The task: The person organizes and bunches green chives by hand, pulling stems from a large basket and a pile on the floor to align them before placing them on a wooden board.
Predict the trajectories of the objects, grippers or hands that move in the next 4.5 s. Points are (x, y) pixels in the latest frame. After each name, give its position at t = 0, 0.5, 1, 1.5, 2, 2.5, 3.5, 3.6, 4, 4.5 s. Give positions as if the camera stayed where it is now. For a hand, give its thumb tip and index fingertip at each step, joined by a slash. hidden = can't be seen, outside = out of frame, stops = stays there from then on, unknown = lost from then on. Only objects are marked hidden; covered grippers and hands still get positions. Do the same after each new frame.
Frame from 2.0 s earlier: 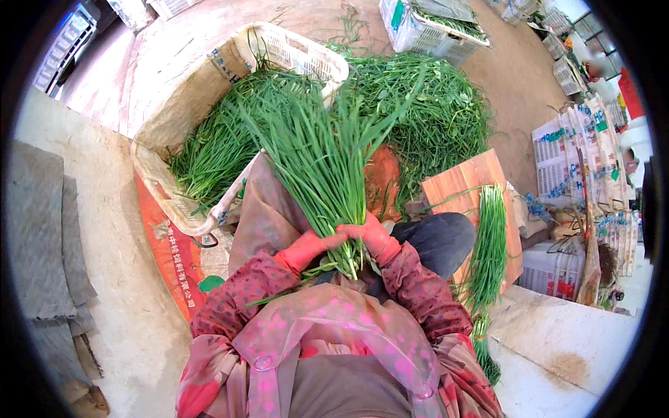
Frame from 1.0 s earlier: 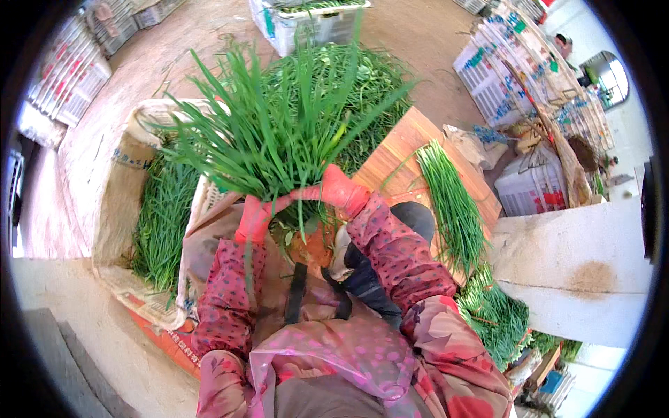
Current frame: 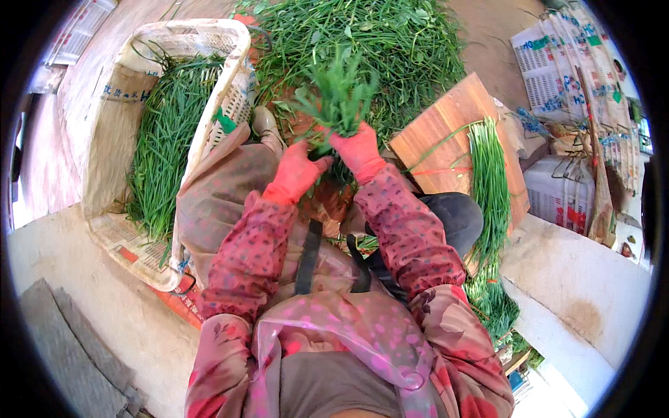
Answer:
bunch of green chives: (340, 110) (336, 131) (302, 189) (242, 240) (250, 251) (255, 254) (278, 263) (277, 266) (272, 306) (284, 266)
left hand: (329, 160)/(318, 143) (317, 172)/(346, 195) (300, 201)/(321, 209) (236, 315)/(239, 308) (243, 332)/(244, 322) (249, 332)/(247, 312) (260, 337)/(245, 312) (258, 334)/(237, 305) (229, 319)/(243, 283) (254, 334)/(246, 310)
right hand: (323, 134)/(328, 121) (321, 146)/(324, 137) (313, 283)/(291, 266) (354, 164)/(342, 162) (314, 179)/(324, 173) (297, 177)/(299, 178) (313, 188)/(317, 183) (345, 162)/(349, 159) (240, 302)/(233, 287) (323, 207)/(318, 227)

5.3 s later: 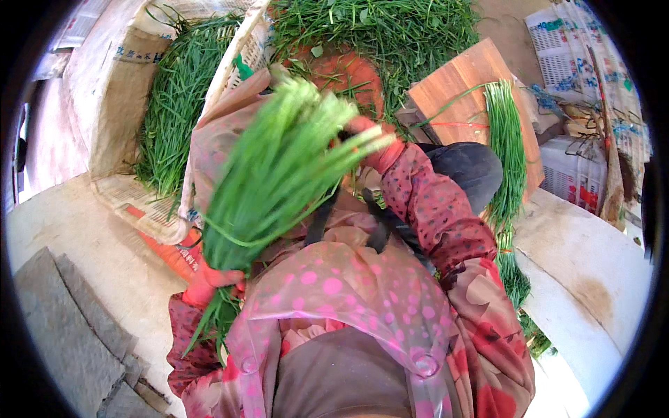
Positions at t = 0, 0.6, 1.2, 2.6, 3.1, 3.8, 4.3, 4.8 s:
bunch of green chives: (267, 183) (220, 178) (242, 177) (254, 179) (239, 177) (260, 183) (259, 182) (239, 147)
left hand: (238, 277)/(242, 262) (227, 252)/(232, 250) (236, 256)/(234, 246) (246, 253)/(247, 245) (235, 256)/(238, 242) (237, 260)/(243, 239) (239, 260)/(242, 242) (226, 237)/(216, 217)
right hand: (334, 122)/(320, 131) (286, 128)/(285, 127) (326, 138)/(323, 137) (379, 70)/(380, 75) (294, 120)/(292, 109) (334, 94)/(337, 90) (322, 130)/(333, 122) (295, 93)/(290, 93)

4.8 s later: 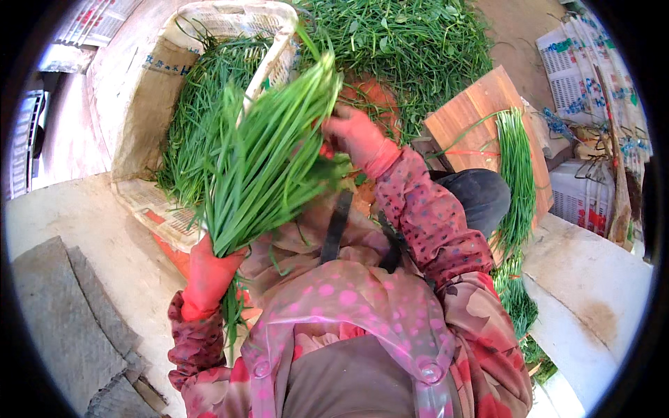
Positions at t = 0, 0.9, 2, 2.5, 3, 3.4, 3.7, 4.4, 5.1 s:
bunch of green chives: (263, 167) (287, 208) (295, 206) (289, 211) (293, 211) (293, 211) (294, 209) (296, 214) (257, 188)
left hand: (246, 250)/(236, 231) (244, 263)/(233, 232) (250, 271)/(239, 230) (244, 275)/(239, 230) (242, 273)/(244, 228) (239, 273)/(247, 226) (240, 271)/(248, 226) (247, 272)/(242, 238) (222, 245)/(209, 224)
right hand: (319, 120)/(313, 120) (373, 147)/(374, 150) (397, 159)/(398, 162) (311, 178)/(320, 182) (329, 163)/(333, 165) (316, 167)/(326, 163) (351, 127)/(354, 122) (373, 118)/(376, 120) (326, 132)/(317, 131)

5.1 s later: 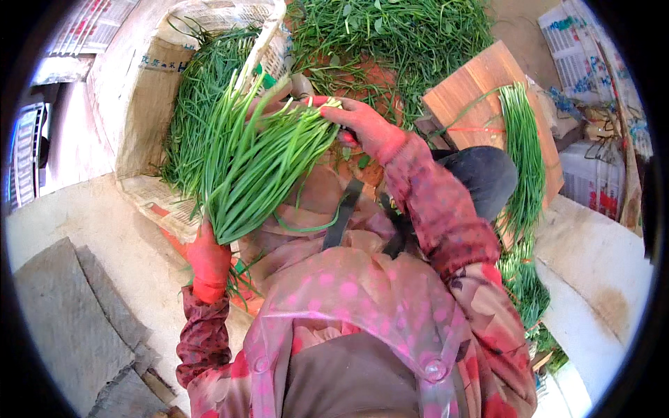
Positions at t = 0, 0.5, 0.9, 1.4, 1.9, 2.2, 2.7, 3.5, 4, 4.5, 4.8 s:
bunch of green chives: (256, 167) (271, 172) (269, 173) (273, 173) (280, 172) (275, 178) (263, 178) (316, 23) (329, 185) (336, 191) (357, 193)
left hand: (224, 227)/(211, 206) (236, 229)/(221, 203) (236, 228)/(221, 206) (231, 230)/(219, 199) (238, 227)/(227, 192) (233, 231)/(223, 197) (222, 234)/(221, 192) (276, 71)/(265, 83) (285, 249)/(294, 239) (315, 173)/(327, 135) (320, 181)/(347, 181)
right hand: (322, 107)/(315, 107) (372, 196)/(363, 194) (401, 125)/(404, 125) (378, 115)/(380, 106) (351, 84)/(351, 93) (353, 135)/(353, 132) (291, 147)/(298, 140) (340, 166)/(342, 170) (364, 111)/(330, 116) (363, 113)/(328, 112) (429, 153)/(400, 147)

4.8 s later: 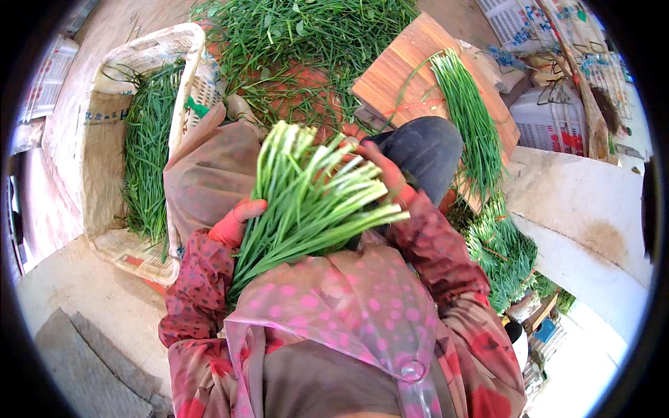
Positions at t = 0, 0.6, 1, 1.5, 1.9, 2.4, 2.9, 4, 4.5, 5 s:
bunch of green chives: (303, 204) (259, 222) (262, 218) (251, 226) (259, 230) (267, 224) (262, 223) (271, 217) (275, 223) (258, 214)
left hand: (261, 204)/(291, 195) (243, 222)/(253, 213) (249, 229)/(250, 209) (225, 223)/(236, 207) (230, 219)/(240, 208) (235, 218)/(245, 208) (230, 215)/(246, 207) (253, 226)/(256, 204) (263, 231)/(272, 204) (242, 236)/(240, 216)
right hand: (365, 146)/(337, 148) (312, 154)/(317, 136) (279, 149)/(286, 142) (252, 179)/(258, 172) (279, 197)/(280, 186) (326, 108)/(332, 106) (260, 148)/(271, 142) (310, 108)/(311, 110) (270, 178)/(264, 171) (319, 176)/(312, 173)

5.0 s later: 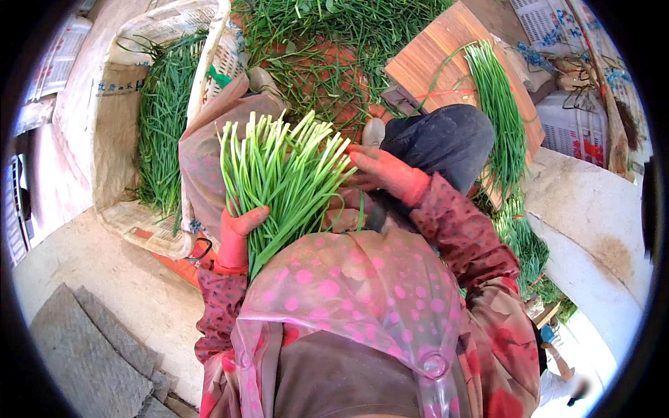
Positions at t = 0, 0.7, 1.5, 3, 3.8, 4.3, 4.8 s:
left hand: (262, 210)/(261, 190) (262, 213)/(266, 196) (259, 214)/(265, 196) (257, 215)/(268, 196) (254, 215)/(263, 197) (273, 206)/(273, 178) (283, 193)/(295, 167)
right hand: (349, 153)/(340, 150) (353, 101)/(341, 98) (313, 113)/(311, 107) (324, 157)/(323, 155) (382, 144)/(379, 118) (299, 103)/(283, 90) (296, 114)/(282, 107)

